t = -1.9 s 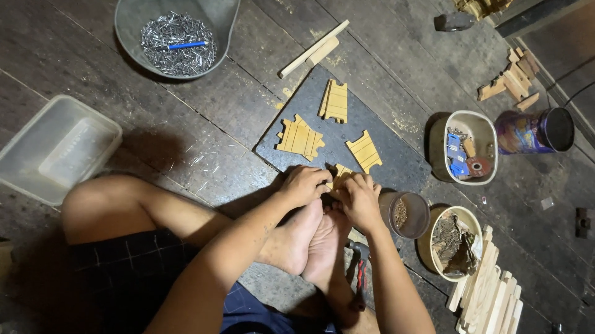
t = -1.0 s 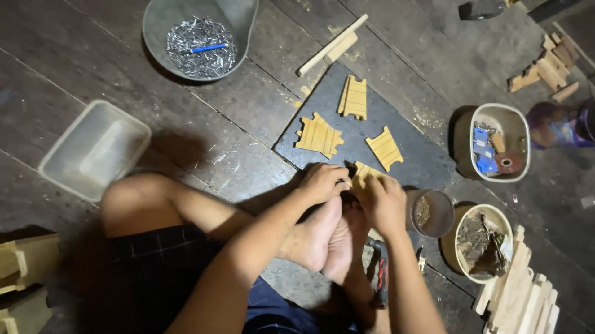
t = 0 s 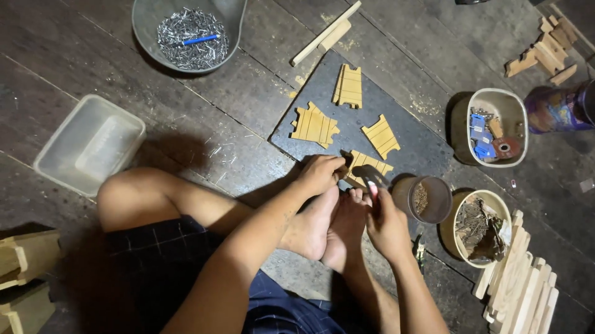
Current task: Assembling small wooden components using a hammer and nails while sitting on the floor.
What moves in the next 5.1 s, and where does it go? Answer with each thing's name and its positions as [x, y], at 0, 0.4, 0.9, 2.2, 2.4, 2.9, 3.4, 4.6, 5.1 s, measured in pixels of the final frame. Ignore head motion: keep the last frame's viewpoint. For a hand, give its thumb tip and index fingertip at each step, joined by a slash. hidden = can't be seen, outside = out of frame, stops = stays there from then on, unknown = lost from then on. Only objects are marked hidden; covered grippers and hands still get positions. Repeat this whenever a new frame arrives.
claw hammer with red and black handle: [373, 188] [368, 184] [370, 183] [383, 243] [386, 261] [382, 256] [422, 262] stops
small tapered wooden box assembly: [366, 170] [366, 168] [366, 170] [366, 174] [366, 173] [401, 192] [406, 221] [365, 169] [356, 170]
left hand: [342, 174]/[339, 174] [338, 176]/[337, 174] [338, 176]/[338, 174] [340, 174]/[337, 171] [351, 184]/[362, 157] [376, 205]/[398, 164] [397, 234]/[393, 177] [326, 159]/[336, 115] [314, 144]/[330, 113]
right hand: [365, 211]/[373, 191] [364, 207]/[368, 187] [368, 204]/[371, 189] [370, 251]/[373, 240] [372, 268]/[378, 264] [376, 265]/[386, 257] [388, 236]/[418, 199] [366, 194]/[381, 160] [366, 191]/[389, 158]

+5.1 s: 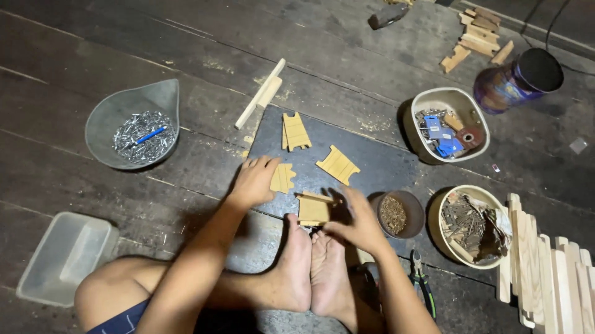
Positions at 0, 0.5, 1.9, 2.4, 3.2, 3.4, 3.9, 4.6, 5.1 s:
claw hammer with red and black handle: [372, 276] [372, 276] [372, 276] [372, 276] [372, 276] [372, 276] [372, 276] [376, 287] [356, 250]
small tapered wooden box assembly: [314, 209] [327, 215] stops
grooved yellow wooden panel: [278, 177] [331, 212] stops
left hand: [274, 194]/[281, 161] [323, 231]/[334, 199] [329, 230]/[336, 202] [328, 230]/[335, 203] [327, 230]/[332, 206] stops
right hand: [329, 226]/[341, 188] [383, 212]/[381, 205] [398, 217]/[401, 206] [395, 216]/[402, 208] [337, 222]/[350, 221] [336, 224]/[346, 221] [370, 274]/[387, 272] [368, 284]/[370, 270] [343, 259]/[357, 241]

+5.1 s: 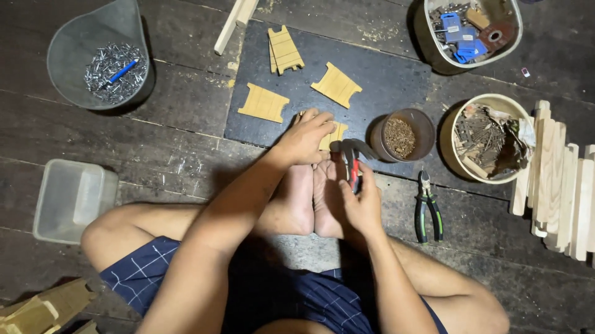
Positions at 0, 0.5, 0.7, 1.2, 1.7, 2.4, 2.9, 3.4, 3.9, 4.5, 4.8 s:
claw hammer with red and black handle: [352, 167] [353, 165] [353, 167] [355, 165] [361, 163] [380, 205] [371, 208] stops
small tapered wooden box assembly: [329, 139] [329, 139] [329, 140] [328, 139] [327, 144] [320, 134] [321, 111] [324, 134] [323, 138] [327, 138] [328, 137]
left hand: [327, 156]/[331, 134] [328, 155]/[333, 131] [327, 155]/[332, 132] [326, 158]/[331, 133] [326, 156]/[332, 130] [310, 134]/[344, 125] [322, 141]/[305, 103] [305, 156]/[310, 111] [305, 157]/[318, 118] [308, 154]/[320, 126] [314, 167]/[322, 127]
right hand: [344, 183]/[358, 164] [344, 184]/[357, 166] [344, 185]/[357, 166] [343, 188]/[352, 169] [353, 184]/[361, 173] [373, 211]/[376, 210] [397, 134]/[395, 128] [393, 145]/[391, 133] [391, 147]/[391, 137] [408, 143]/[408, 132] [408, 140]/[408, 131]

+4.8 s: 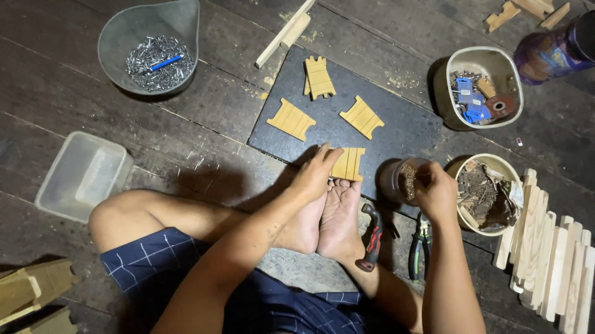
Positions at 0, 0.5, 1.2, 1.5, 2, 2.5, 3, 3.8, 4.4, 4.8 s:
claw hammer with red and black handle: [373, 237] [373, 237] [373, 237] [373, 237] [373, 237] [373, 237] [373, 237] [378, 236] [349, 184] [363, 183]
left hand: [326, 189]/[341, 154] [321, 171]/[325, 159] [319, 178]/[333, 147] [319, 178]/[334, 147] [322, 176]/[339, 144] [322, 177]/[338, 142] [325, 176]/[336, 144] [322, 175]/[335, 143] [322, 171]/[337, 145] [320, 170]/[335, 146]
right hand: [417, 182]/[419, 173] [414, 196]/[415, 189] [406, 203]/[406, 194] [399, 195]/[398, 187] [362, 181]/[359, 176] [339, 172]/[346, 158] [338, 171]/[345, 158] [364, 237]/[380, 242] [347, 204]/[356, 181] [352, 202]/[360, 183]

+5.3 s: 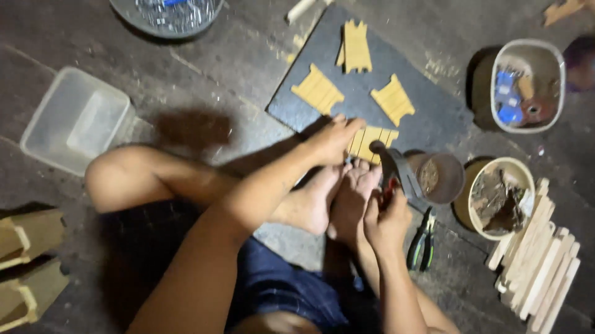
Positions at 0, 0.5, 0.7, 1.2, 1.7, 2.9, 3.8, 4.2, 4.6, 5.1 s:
claw hammer with red and black handle: [393, 183] [379, 176] [381, 177] [396, 236] [390, 243] [390, 243] [390, 243] [391, 236] [410, 212] [398, 185]
small tapered wooden box assembly: [371, 144] [374, 143] [374, 144] [377, 148] [380, 150] stops
left hand: [339, 155]/[360, 133] [342, 155]/[361, 133] [345, 152]/[361, 133] [370, 169]/[388, 128] [373, 171]/[397, 130] [370, 172]/[393, 134] [371, 170]/[394, 135] [381, 174]/[396, 132] [378, 167]/[395, 134] [368, 166]/[391, 136]
right hand: [372, 196]/[384, 179] [366, 198]/[373, 183] [365, 197]/[374, 175] [382, 243]/[388, 237] [438, 189]/[436, 187] [405, 173]/[403, 167] [375, 172]/[397, 159] [380, 239]/[384, 241] [393, 225]/[405, 210] [386, 202]/[397, 190]

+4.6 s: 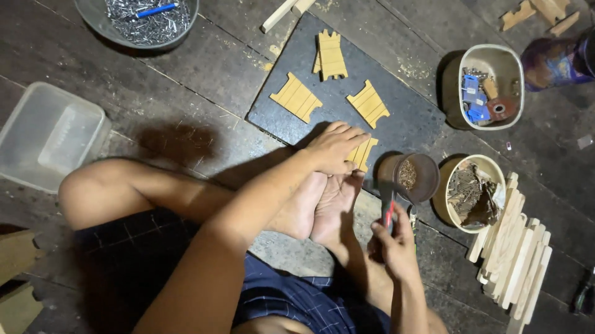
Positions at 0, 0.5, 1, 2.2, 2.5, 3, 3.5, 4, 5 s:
claw hammer with red and black handle: [389, 210] [375, 184] [373, 180] [373, 180] [377, 178] [387, 230] [383, 242] stops
small tapered wooden box assembly: [359, 153] [359, 154] [361, 150] [365, 149] [362, 152] [357, 151] [359, 133] [358, 138] [352, 150]
left hand: [357, 168]/[371, 135] [348, 168]/[367, 138] [347, 176]/[368, 139] [344, 165]/[370, 135] [350, 177]/[372, 134] [353, 169]/[371, 133] [360, 163]/[359, 142] [340, 155]/[342, 133] [332, 159]/[333, 147]
right hand: [374, 224]/[384, 208] [366, 201]/[375, 189] [367, 202]/[376, 187] [371, 204]/[373, 200] [374, 201]/[380, 185] [373, 240]/[378, 235] [412, 188]/[414, 185] [405, 174]/[402, 170] [413, 182]/[418, 174]

